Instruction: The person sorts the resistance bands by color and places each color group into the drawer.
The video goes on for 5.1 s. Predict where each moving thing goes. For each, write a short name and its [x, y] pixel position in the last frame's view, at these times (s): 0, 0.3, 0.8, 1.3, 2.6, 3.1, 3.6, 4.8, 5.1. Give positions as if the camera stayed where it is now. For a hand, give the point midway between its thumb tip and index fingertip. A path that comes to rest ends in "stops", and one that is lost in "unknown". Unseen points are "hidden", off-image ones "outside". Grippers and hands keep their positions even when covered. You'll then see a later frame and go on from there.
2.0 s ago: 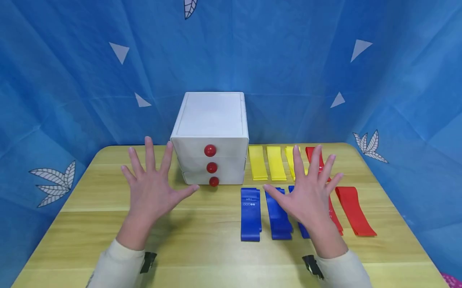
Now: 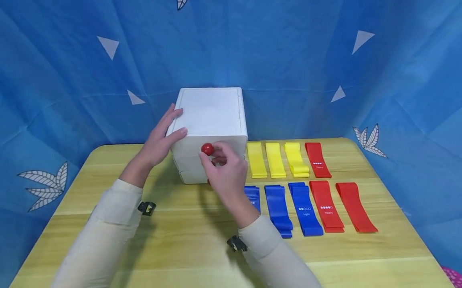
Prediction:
white top drawer with red knob: [208, 146] [208, 146] [207, 150] [206, 155] [205, 179] [205, 185] stops
right hand: [207, 150] [207, 149] [207, 153] [207, 161] [205, 191] [206, 199] [207, 204] [254, 192] [259, 187]

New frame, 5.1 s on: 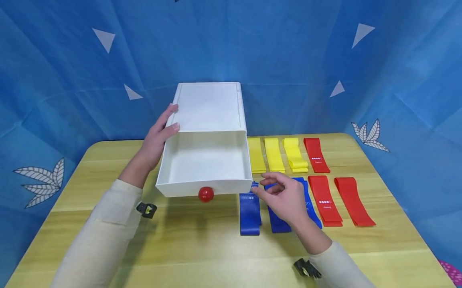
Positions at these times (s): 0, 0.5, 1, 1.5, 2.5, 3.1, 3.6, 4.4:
blue resistance band: [250, 210] [250, 210] [250, 210] [251, 211] [251, 211] [251, 211] [252, 210] [256, 200]

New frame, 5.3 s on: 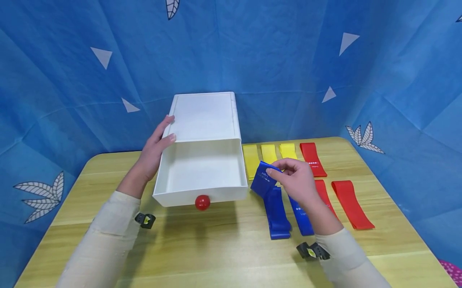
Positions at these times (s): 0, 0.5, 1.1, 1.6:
blue resistance band: [263, 180] [266, 166] [272, 139] [261, 128]
right hand: [270, 167] [278, 151] [287, 121] [277, 106]

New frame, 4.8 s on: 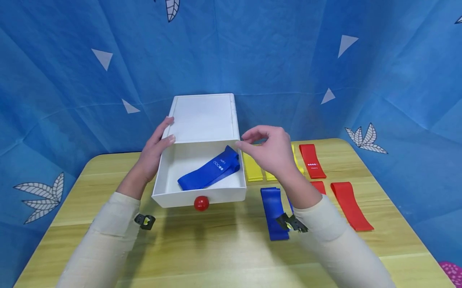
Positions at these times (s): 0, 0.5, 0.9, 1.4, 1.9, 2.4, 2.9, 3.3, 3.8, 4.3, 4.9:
blue resistance band: [274, 211] [274, 211] [274, 211] [274, 211] [274, 211] [274, 211] [274, 214] [274, 213] [274, 212] [274, 203] [271, 181]
right hand: [242, 140] [266, 152] [269, 164] [272, 174] [274, 180] [273, 186] [273, 188] [273, 190] [273, 187] [277, 181] [278, 164]

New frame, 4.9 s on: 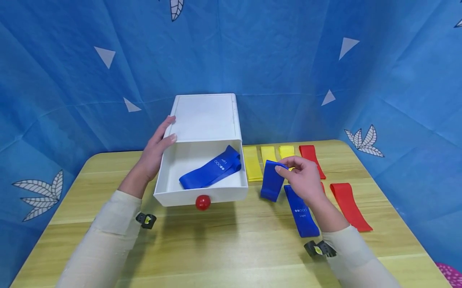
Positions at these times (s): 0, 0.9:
blue resistance band: [273, 181] [285, 141]
right hand: [279, 164] [297, 120]

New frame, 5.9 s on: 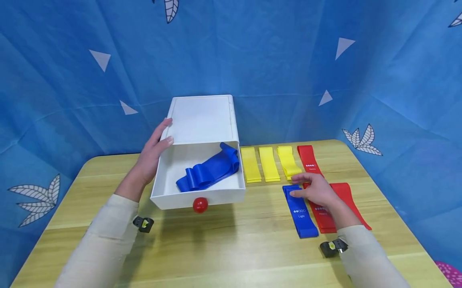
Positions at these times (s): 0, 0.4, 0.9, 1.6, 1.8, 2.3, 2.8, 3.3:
blue resistance band: [300, 211] [300, 212] [300, 213] [298, 207] [296, 202] [291, 177] [281, 157] [258, 144]
right hand: [292, 184] [291, 188] [291, 192] [296, 187] [296, 183] [294, 166] [289, 142] [267, 121]

